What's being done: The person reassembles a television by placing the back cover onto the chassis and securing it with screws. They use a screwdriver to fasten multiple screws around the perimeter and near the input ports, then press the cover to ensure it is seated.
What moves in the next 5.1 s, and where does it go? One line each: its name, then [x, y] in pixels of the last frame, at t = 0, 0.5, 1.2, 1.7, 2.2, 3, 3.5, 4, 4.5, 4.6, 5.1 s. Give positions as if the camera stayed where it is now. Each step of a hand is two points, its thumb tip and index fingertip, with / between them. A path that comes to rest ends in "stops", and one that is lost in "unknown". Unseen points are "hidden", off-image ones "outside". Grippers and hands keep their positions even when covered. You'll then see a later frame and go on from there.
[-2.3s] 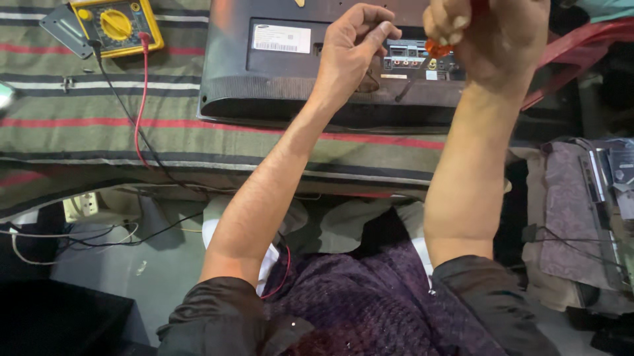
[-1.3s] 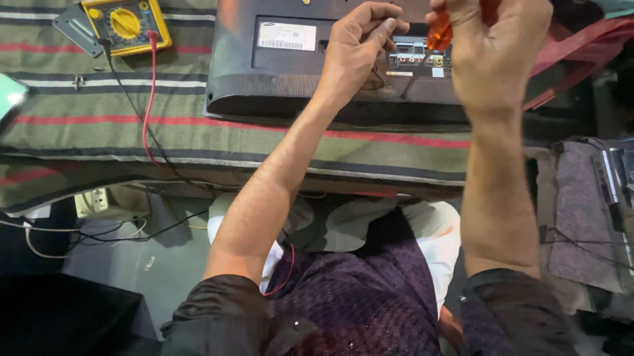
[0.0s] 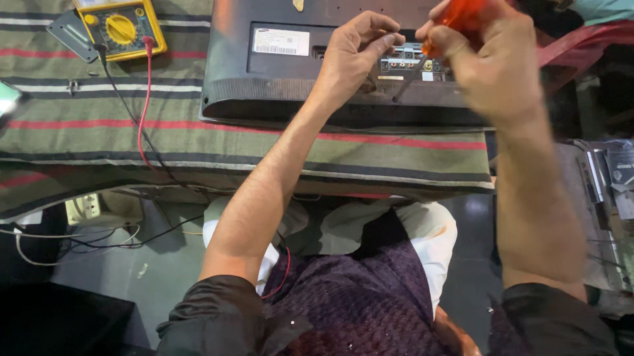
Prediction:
orange-handled screwdriver: [433, 45] [443, 26] [441, 36] [436, 38] [442, 26] outside outside outside [594, 34] [610, 48] [607, 61]
left hand: [390, 38]/[396, 30] [394, 42]/[396, 36] [396, 45]/[400, 37] [399, 46]/[402, 40] [398, 48]/[402, 41] [401, 54]/[411, 48] [400, 57]/[414, 49] [404, 59]/[415, 54] [505, 106]/[510, 97] [513, 112]/[516, 106] [503, 113]/[507, 107]
right hand: [430, 29]/[430, 17] [420, 31]/[445, 21] [418, 44]/[430, 37] [435, 46]/[425, 28] [418, 25]/[432, 17] outside outside outside outside outside/[625, 9] [630, 26]/[621, 31]

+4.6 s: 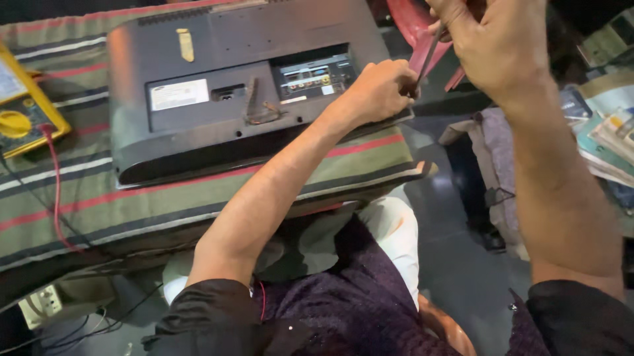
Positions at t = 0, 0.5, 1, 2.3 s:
orange-handled screwdriver: [437, 36] [448, 44] [447, 27] [438, 37]
left hand: [409, 101]/[410, 95] [407, 102]/[409, 96] [424, 88]/[412, 87] [427, 86]/[414, 84]
right hand: outside/[435, 1] [451, 12]/[449, 17] [436, 28]/[441, 23] [469, 28]/[476, 23]

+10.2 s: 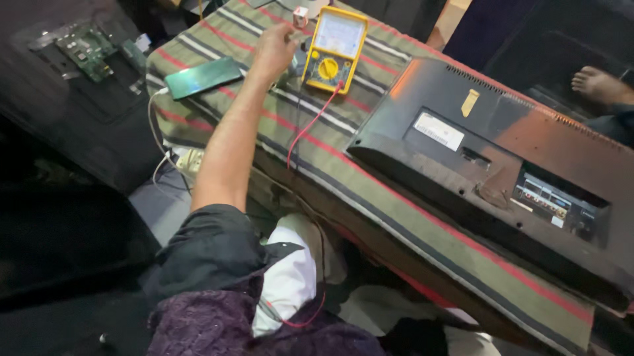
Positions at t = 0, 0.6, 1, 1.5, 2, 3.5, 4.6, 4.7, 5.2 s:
orange-handled screwdriver: hidden hidden [575, 291] [603, 260] [595, 185] hidden [548, 133] [552, 134] [568, 139]
dark metal mounting plate: [290, 65] [294, 40] [373, 73] [498, 125] [526, 134] [530, 127] [514, 128] [514, 128] [519, 130]
left hand: [305, 33]/[300, 20] [297, 21]/[290, 16] unknown
right hand: outside/[614, 51] [617, 17]/[595, 38] outside/[615, 141] [629, 181]/[612, 182] [557, 137]/[569, 122] [541, 127]/[550, 127] [528, 127]/[537, 122] stops

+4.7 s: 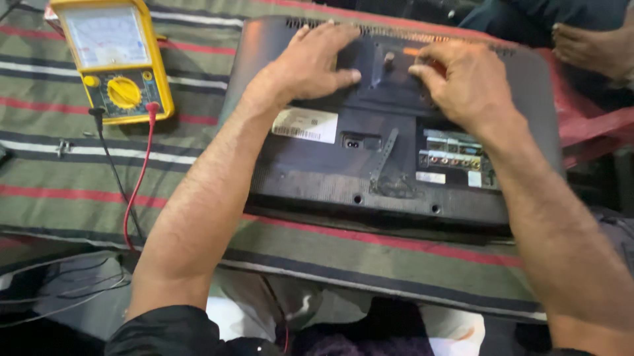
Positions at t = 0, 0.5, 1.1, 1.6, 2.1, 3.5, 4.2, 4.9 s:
orange-handled screwdriver: [442, 68] [462, 68] [486, 68] [469, 76] [467, 76] [536, 107] [518, 95] [446, 67]
dark metal mounting plate: [398, 74] [405, 73] [403, 64] [402, 63] [403, 64] [404, 68] [400, 57] [398, 58]
left hand: [355, 80]/[354, 30] [364, 107]/[359, 33] [365, 105]/[363, 25] [366, 104]/[361, 21] [366, 103]/[363, 22] [354, 57]/[354, 29] [366, 108]/[360, 24] [365, 103]/[368, 21]
right hand: [413, 70]/[420, 56] [417, 69]/[422, 59] [459, 76]/[476, 21] [440, 102]/[464, 21] [435, 100]/[458, 24] [402, 89]/[413, 79] [400, 74]/[406, 63] [413, 72]/[421, 49]

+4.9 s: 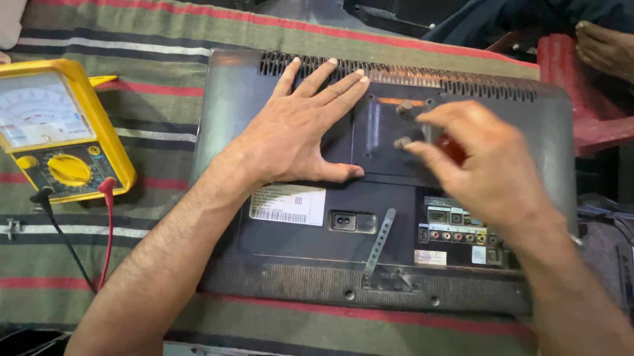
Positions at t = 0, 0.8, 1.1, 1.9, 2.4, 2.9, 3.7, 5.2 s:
orange-handled screwdriver: [453, 149] [460, 155] [464, 154] [483, 149] [476, 163] [466, 155] stops
right hand: [414, 151]/[424, 121] [423, 165]/[440, 115] [428, 162]/[442, 116] [446, 153]/[455, 106] [444, 182]/[459, 112] [427, 180]/[469, 86] [419, 180]/[463, 79] [418, 183]/[458, 83]

